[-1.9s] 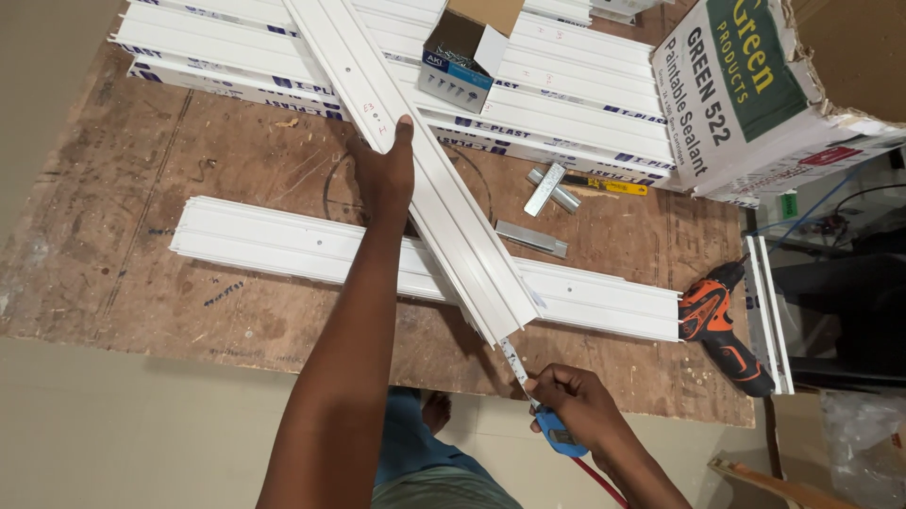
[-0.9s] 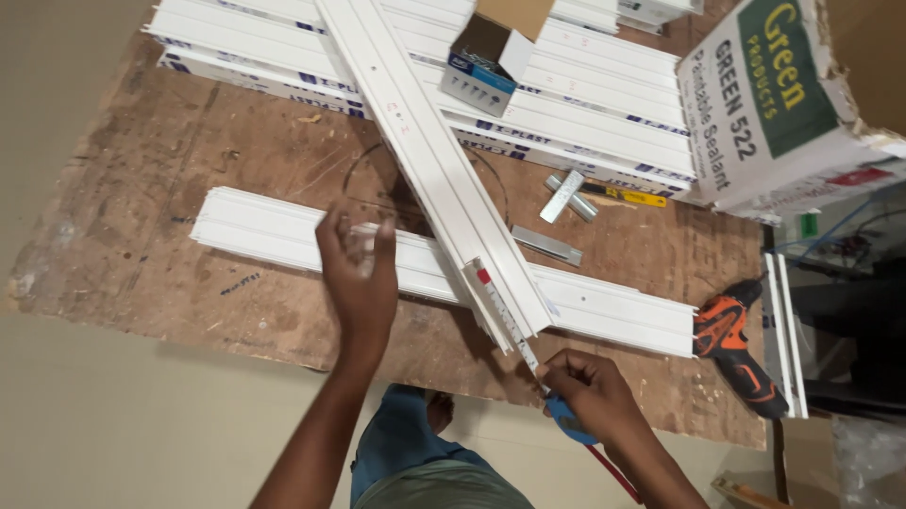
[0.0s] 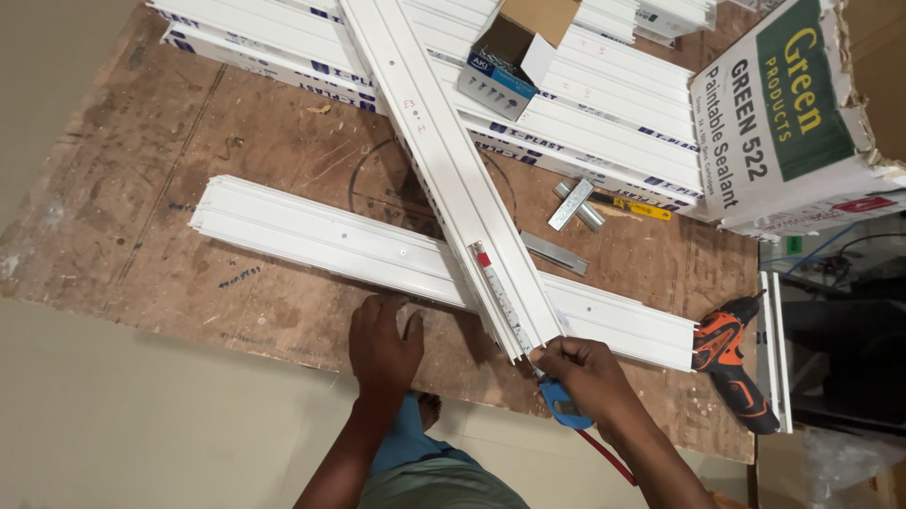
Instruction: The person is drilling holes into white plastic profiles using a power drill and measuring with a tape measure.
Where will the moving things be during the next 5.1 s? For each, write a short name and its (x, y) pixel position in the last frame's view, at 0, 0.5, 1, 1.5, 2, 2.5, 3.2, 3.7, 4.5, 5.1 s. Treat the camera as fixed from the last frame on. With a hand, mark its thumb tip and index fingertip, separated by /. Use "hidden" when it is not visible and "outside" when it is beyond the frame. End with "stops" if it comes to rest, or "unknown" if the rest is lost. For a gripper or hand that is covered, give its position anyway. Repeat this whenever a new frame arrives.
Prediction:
left hand: (418, 316)/(404, 299) (434, 317)/(404, 294) (440, 321)/(435, 314) (429, 290)/(436, 270) (473, 234)/(479, 219) (446, 242)/(453, 234) (380, 324)/(383, 299) (426, 335)/(437, 306) (428, 343)/(432, 333) (455, 254)/(468, 242)
right hand: (535, 357)/(534, 370) (538, 354)/(538, 367) (536, 356)/(532, 367) (535, 351)/(535, 367) (540, 357)/(554, 372) (540, 355)/(553, 372) (536, 356)/(547, 373) (538, 357)/(540, 373) (540, 357)/(544, 370) (541, 361)/(554, 378)

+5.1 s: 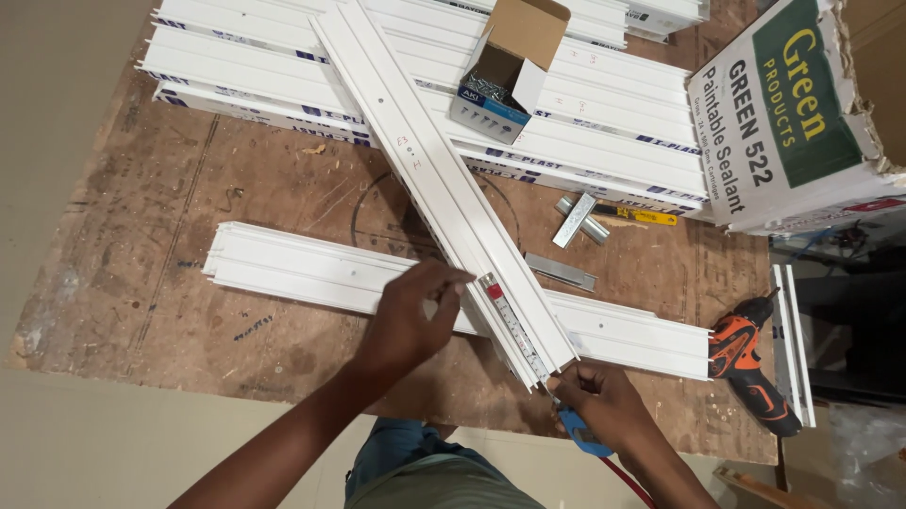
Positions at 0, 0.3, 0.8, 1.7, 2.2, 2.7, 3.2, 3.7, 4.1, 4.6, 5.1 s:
blue tape measure: (583, 431) (580, 426) (580, 425) (660, 347) (641, 345) stops
orange and black power drill: (743, 362) (743, 362) (743, 362) (743, 362) (732, 336) (727, 344) (807, 332) (569, 274) (565, 251) (540, 229) (548, 214)
left hand: (457, 291)/(469, 277) (470, 273)/(478, 260) (477, 272)/(481, 222) (478, 275)/(476, 218) (475, 276)/(474, 224) (474, 272)/(472, 221) (476, 275)/(473, 223) (477, 277)/(475, 223) (479, 276)/(478, 225) (474, 270)/(479, 230) (540, 194)/(568, 145)
right hand: (551, 384)/(565, 401) (550, 383)/(560, 400) (552, 383)/(562, 402) (636, 334)/(637, 337) (713, 348)/(741, 319) (715, 391)/(757, 320) (784, 356)/(866, 322) (562, 325)/(553, 239) (547, 304)/(534, 233) (533, 282)/(523, 232) (531, 279)/(541, 242)

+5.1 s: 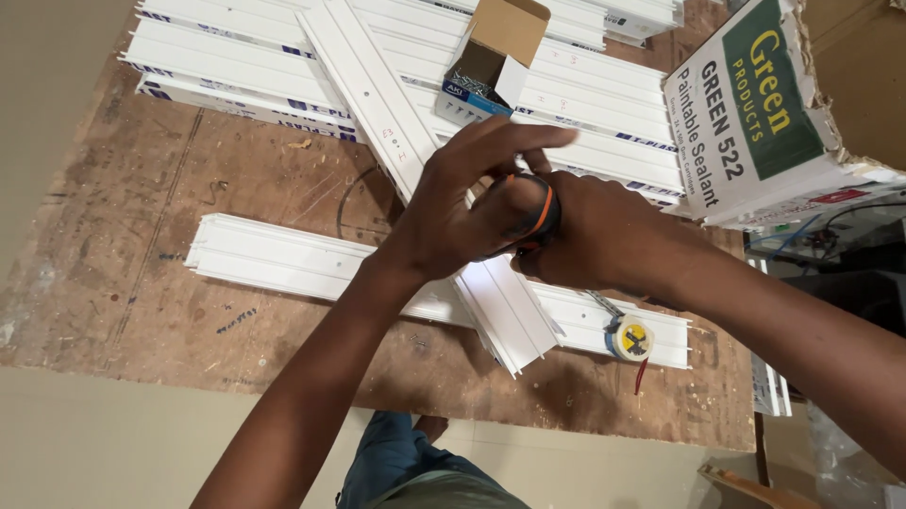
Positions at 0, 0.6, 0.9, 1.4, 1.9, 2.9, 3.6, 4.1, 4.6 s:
orange and black power drill: (535, 209) (523, 214) (523, 211) (518, 210) (516, 213) (521, 216) (520, 222) (516, 225) (492, 223)
left hand: (520, 183)/(549, 137) (524, 179)/(561, 167) (523, 176)/(554, 170) (515, 175)/(549, 168) (513, 179)/(543, 172) (513, 186)/(543, 172) (513, 192)/(542, 172) (507, 196)/(538, 175) (410, 276)/(404, 268)
right hand: (517, 273)/(527, 236) (510, 265)/(502, 233) (511, 264)/(517, 231) (511, 263)/(518, 226) (511, 262)/(522, 226) (510, 261)/(523, 210) (511, 262)/(517, 213) (512, 262)/(512, 215) (510, 264)/(513, 224)

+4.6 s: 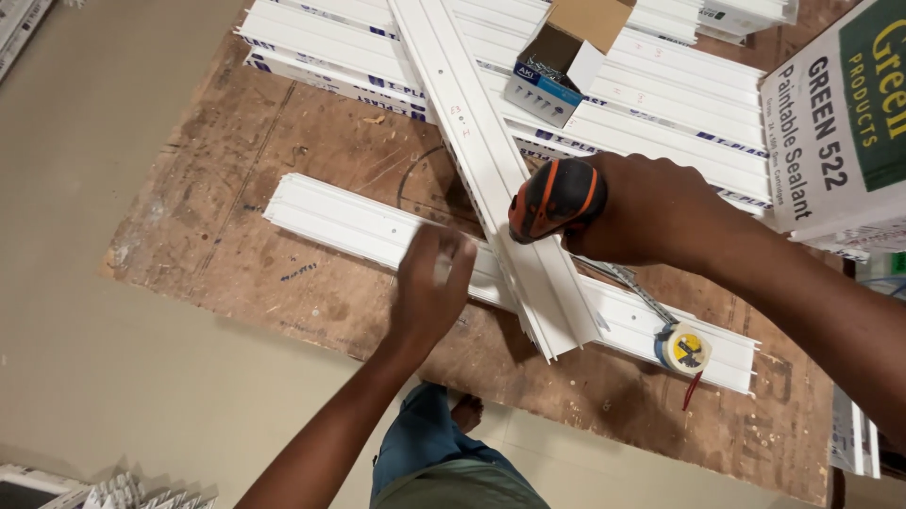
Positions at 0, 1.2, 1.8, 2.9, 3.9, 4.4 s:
orange and black power drill: (558, 199) (595, 184) (575, 165) (548, 141) (546, 129) (537, 137)
left hand: (472, 251)/(467, 245) (484, 238)/(491, 224) (501, 215)/(503, 187) (478, 202)/(496, 159) (526, 57)/(591, 67) (466, 132)/(500, 145)
right hand: (571, 247)/(578, 210) (584, 236)/(574, 190) (557, 210)/(557, 175) (544, 189)/(555, 162) stops

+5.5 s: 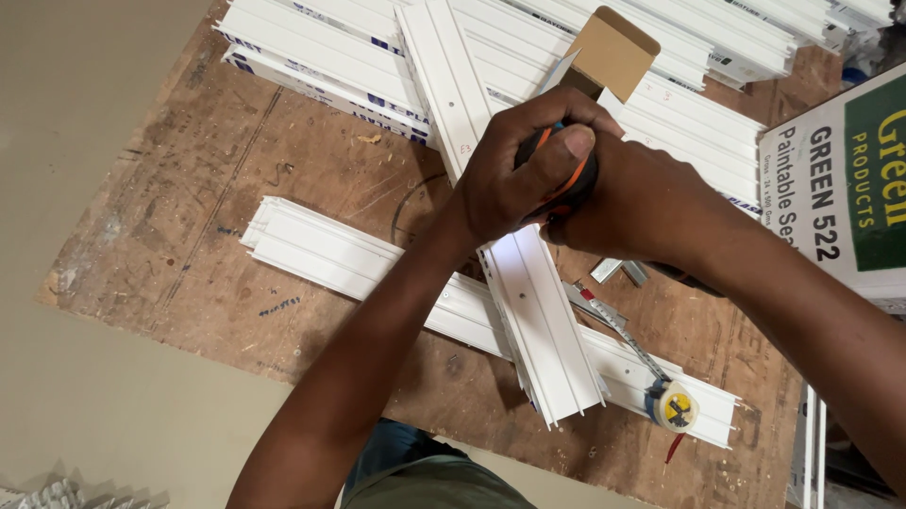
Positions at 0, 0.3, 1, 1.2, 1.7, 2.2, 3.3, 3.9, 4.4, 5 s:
orange and black power drill: (569, 177) (568, 178) (566, 181) (566, 182) (564, 181) (561, 181) (556, 181) (555, 177) (554, 178) (662, 188)
left hand: (579, 145)/(603, 140) (580, 136)/(600, 142) (571, 146)/(593, 139) (571, 146)/(592, 139) (566, 148)/(589, 138) (561, 151)/(585, 137) (556, 147)/(579, 134) (553, 148)/(576, 134) (553, 155)/(580, 133) (448, 158)/(441, 147)
right hand: (551, 240)/(589, 164) (552, 238)/(579, 173) (557, 232)/(572, 194) (559, 235)/(574, 196) (559, 230)/(573, 191) (556, 228)/(571, 186) (550, 230)/(562, 176) (548, 223)/(568, 176) (550, 227)/(549, 167) (630, 248)/(633, 196)

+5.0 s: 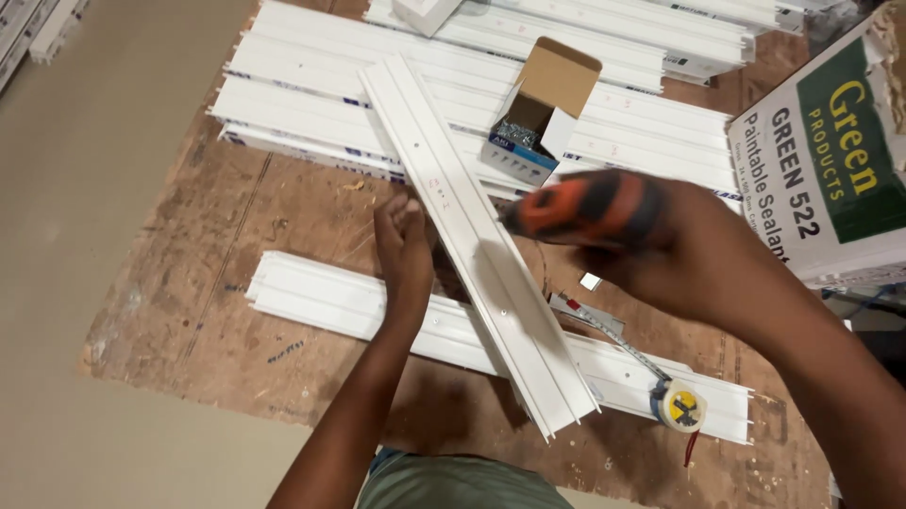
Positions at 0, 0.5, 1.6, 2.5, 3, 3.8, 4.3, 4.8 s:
white plastic profile: (470, 238) (469, 235) (370, 215) (460, 235) (467, 231) (463, 242) (464, 249) (462, 241)
orange and black power drill: (587, 209) (782, 380) (793, 437) stops
short metal channel piece: (590, 281) (590, 281) (590, 281) (590, 281) (616, 263) (613, 432) (556, 446) (552, 434)
left hand: (414, 204)/(410, 194) (456, 204)/(434, 214) (368, 203)/(410, 151) (444, 196)/(436, 207) (458, 198)/(413, 192) (439, 205)/(407, 191) stops
right hand: (575, 267)/(573, 218) (770, 417)/(799, 352) (653, 388)/(684, 318) (490, 345)/(524, 274) (593, 275)/(627, 267) (648, 471)/(644, 446) (596, 497)/(583, 471) (588, 478)/(573, 445)

